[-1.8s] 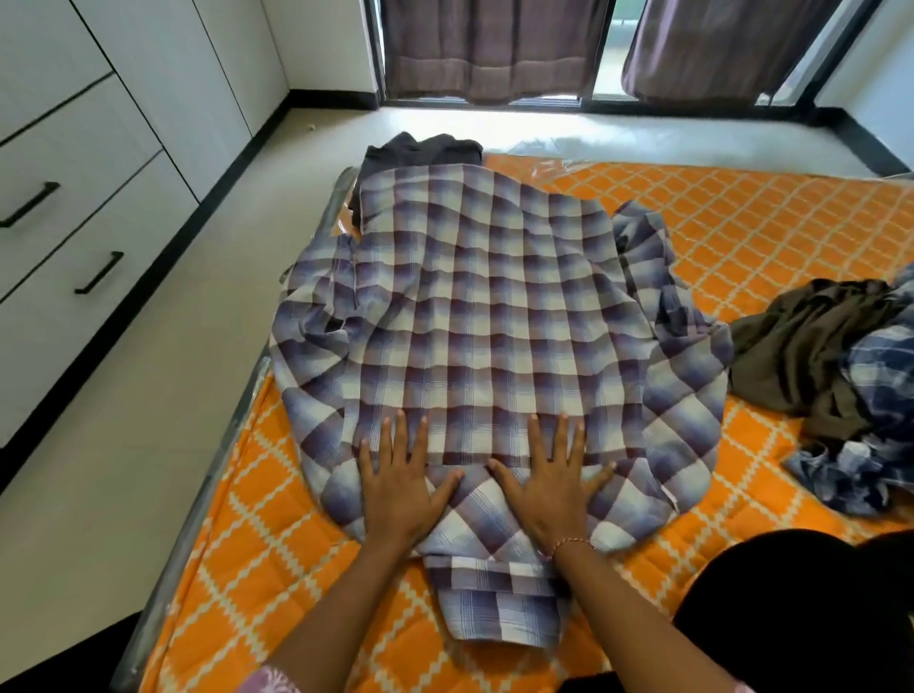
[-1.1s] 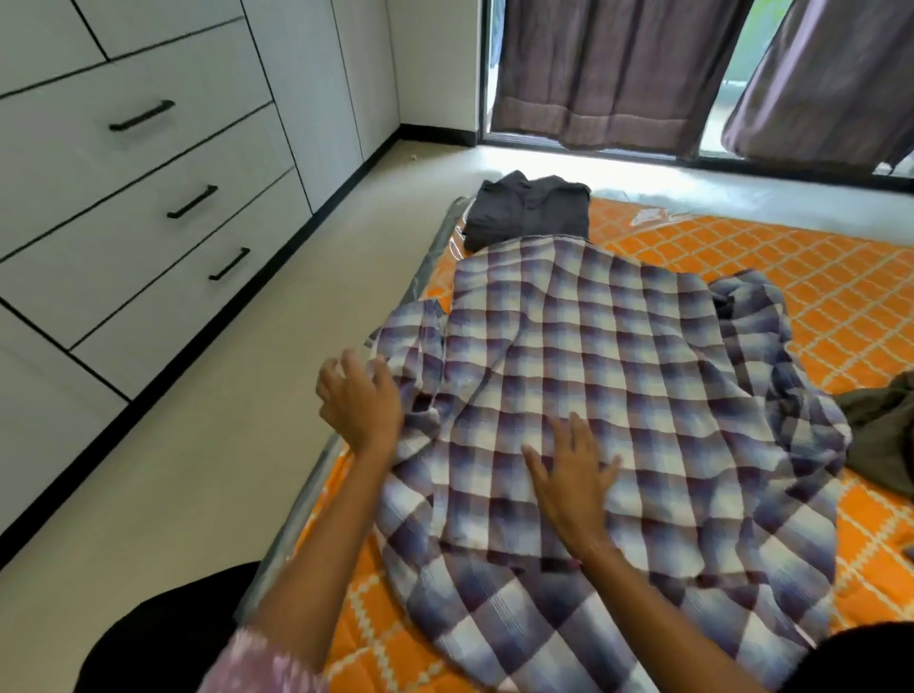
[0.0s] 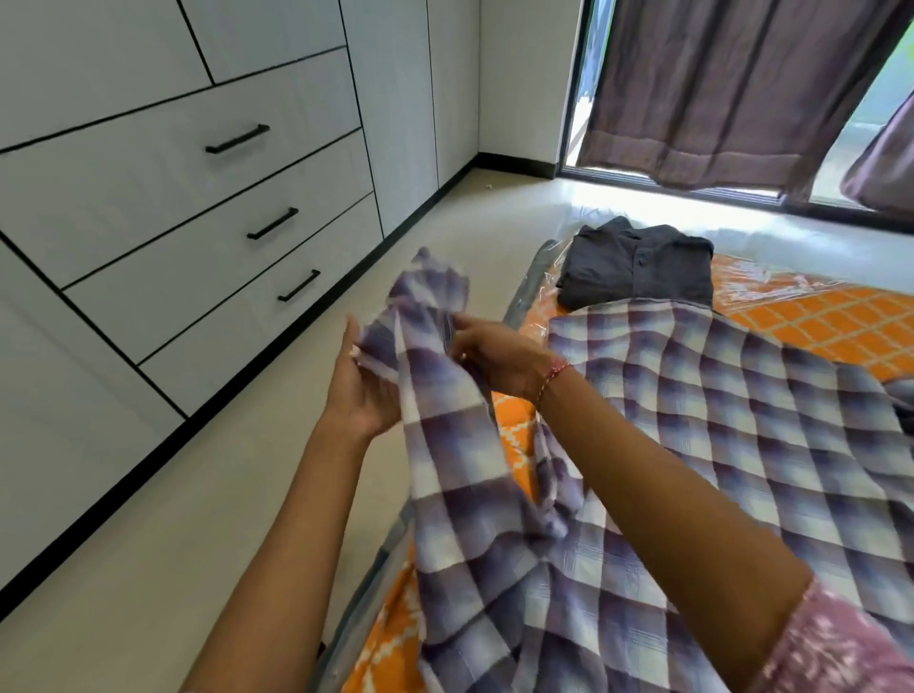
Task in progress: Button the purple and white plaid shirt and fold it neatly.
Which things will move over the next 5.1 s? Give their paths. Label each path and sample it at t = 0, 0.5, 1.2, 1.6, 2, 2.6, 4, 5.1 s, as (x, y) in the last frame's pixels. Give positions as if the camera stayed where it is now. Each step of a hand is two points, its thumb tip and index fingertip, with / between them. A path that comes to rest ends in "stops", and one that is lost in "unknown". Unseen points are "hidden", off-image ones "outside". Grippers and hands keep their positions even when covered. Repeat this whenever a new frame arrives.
purple and white plaid shirt: (685, 500) (754, 574) (830, 685) outside outside outside (793, 510) (777, 520)
left hand: (375, 310)/(424, 332) (542, 399)/(565, 360) (785, 622)/(751, 505) outside/(624, 655) outside outside (538, 402)/(541, 400) (612, 392)/(602, 423)
right hand: (447, 354)/(418, 320) (530, 324)/(520, 329) (869, 490)/(841, 471) (886, 639)/(831, 620) outside outside (577, 370)/(570, 374) (672, 406)/(718, 395)

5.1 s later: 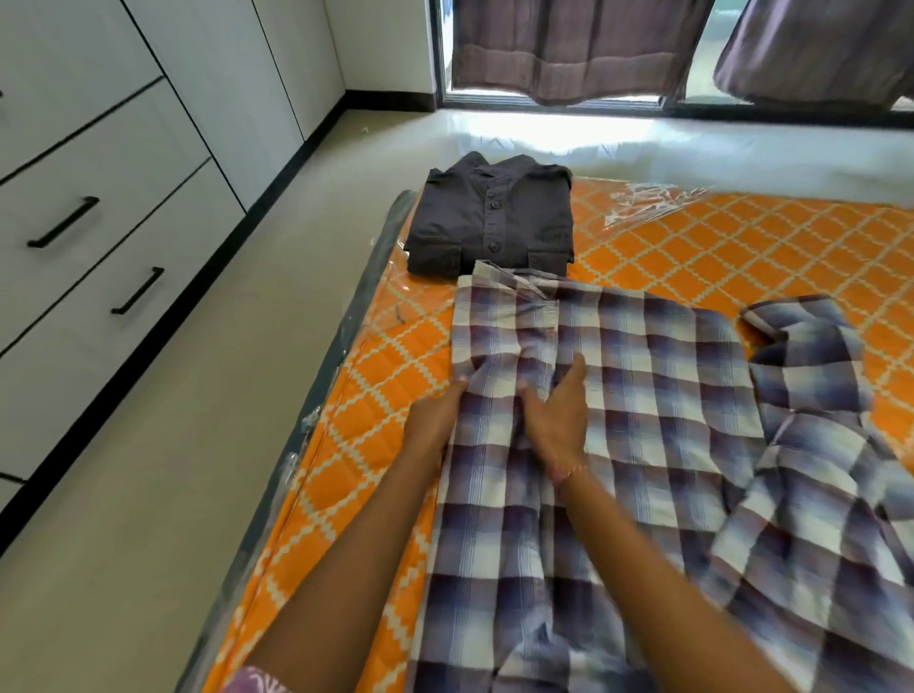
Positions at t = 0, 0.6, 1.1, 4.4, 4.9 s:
purple and white plaid shirt: (628, 493) (650, 595) outside hidden (603, 477)
left hand: (466, 371)/(465, 406) (469, 584)/(456, 618) outside unknown
right hand: (526, 377)/(576, 352) (558, 533)/(591, 486) outside unknown

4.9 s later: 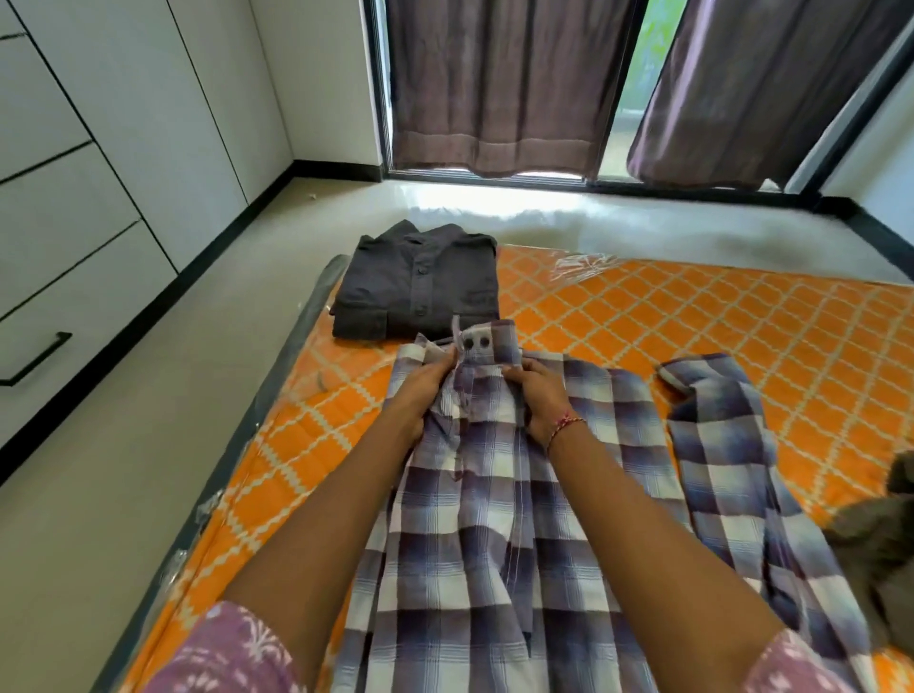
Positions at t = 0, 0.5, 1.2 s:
purple and white plaid shirt: (536, 550) (559, 538) (550, 692)
left hand: (462, 359)/(467, 374) (448, 383)/(446, 384) outside/(389, 663)
right hand: (499, 380)/(496, 374) (443, 420)/(455, 382) (550, 588)/(542, 601)

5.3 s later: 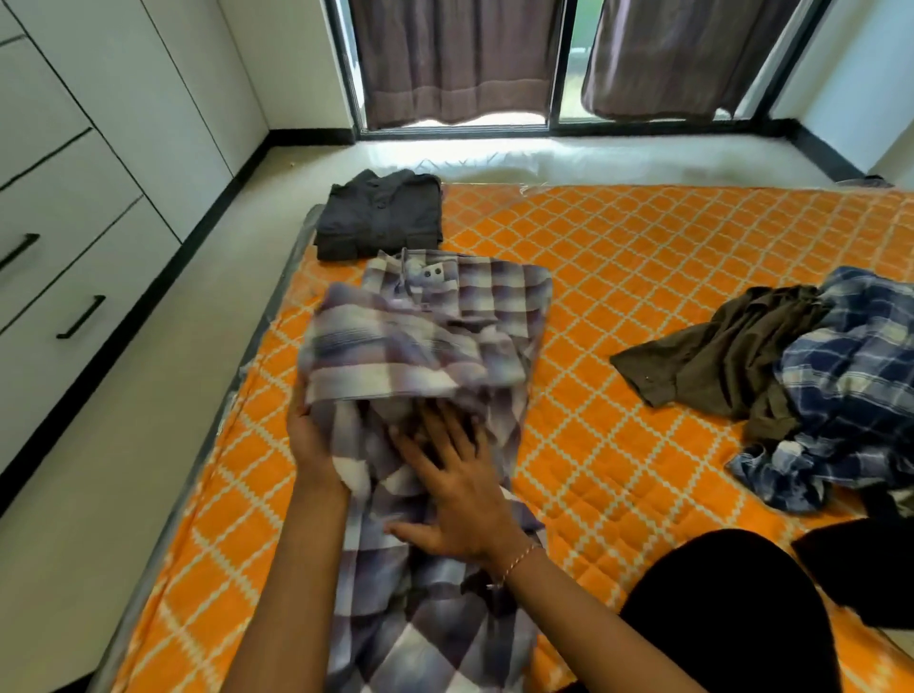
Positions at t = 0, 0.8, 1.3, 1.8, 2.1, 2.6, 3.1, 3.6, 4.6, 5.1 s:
purple and white plaid shirt: (428, 450) (401, 512) (405, 511) (410, 488) (434, 451) (428, 386) (426, 420) (402, 440) (400, 501) (378, 471)
left hand: (357, 360)/(376, 342) (212, 466)/(198, 475) (411, 595)/(392, 492) (420, 477)/(418, 441) (460, 363)/(465, 363) (429, 285)/(431, 269) (406, 326)/(407, 313) (406, 455)/(379, 450) (162, 458)/(176, 451) (192, 391)/(203, 376)
right hand: (387, 518)/(394, 428) (416, 599)/(413, 574) (414, 626)/(418, 615) (429, 511)/(431, 504) (459, 357)/(468, 337) (425, 297)/(440, 267) (417, 312)/(426, 291) (397, 430)/(418, 391) (287, 558)/(301, 548) (242, 414)/(221, 403)

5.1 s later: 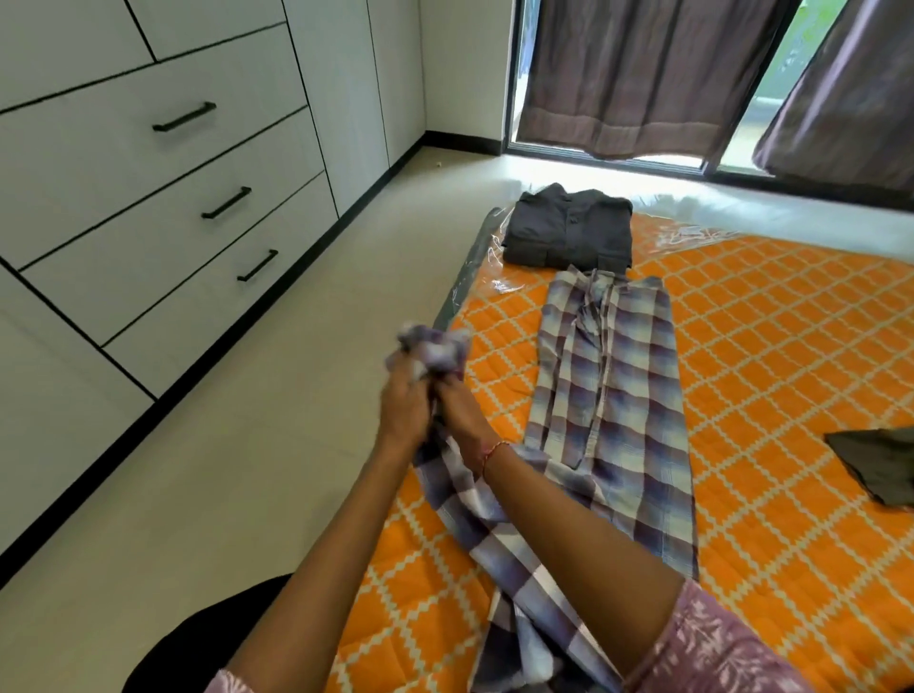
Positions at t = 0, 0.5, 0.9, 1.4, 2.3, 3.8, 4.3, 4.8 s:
purple and white plaid shirt: (593, 486) (595, 441) (609, 406) (600, 413) (608, 502) (602, 399) (601, 497) (600, 527)
left hand: (438, 360)/(438, 347) (550, 294)/(562, 291) (598, 309)/(604, 311) (579, 306)/(573, 294) (538, 465)/(543, 466) (594, 296)/(583, 293) (536, 429)/(544, 426) (610, 469)/(608, 429)
right hand: (462, 392)/(438, 375) (636, 297)/(595, 299) (650, 333)/(637, 324) (656, 326)/(651, 310) (633, 559)/(668, 505) (644, 298)/(644, 292) (680, 488)/(654, 451) (611, 472)/(615, 428)

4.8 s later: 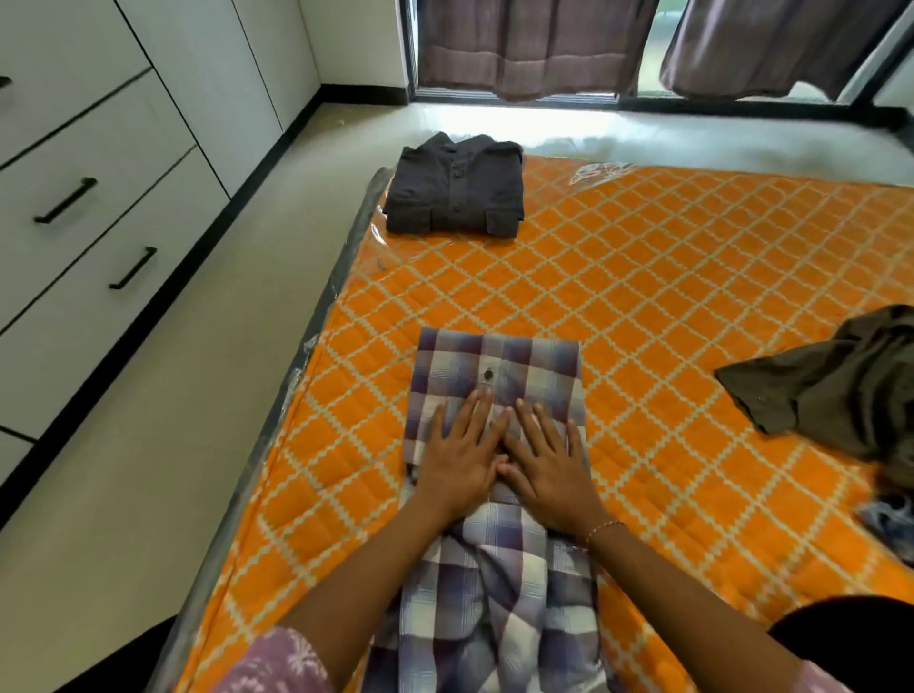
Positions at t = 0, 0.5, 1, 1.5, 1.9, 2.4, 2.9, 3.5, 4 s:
purple and white plaid shirt: (493, 514) (494, 567) (493, 575) (502, 586) (516, 478) (513, 487) stops
left hand: (501, 450)/(499, 406) (392, 590)/(408, 516) (385, 684)/(447, 607) outside (450, 395)/(460, 414) (424, 442)/(426, 457) (517, 453)/(503, 405) (509, 427)/(520, 395) (445, 471)/(441, 463)
right hand: (498, 456)/(500, 407) (584, 579)/(557, 503) outside/(500, 639) outside (582, 413)/(563, 423) (591, 445)/(582, 481) (528, 419)/(513, 359) (521, 377)/(515, 368) (577, 475)/(563, 499)

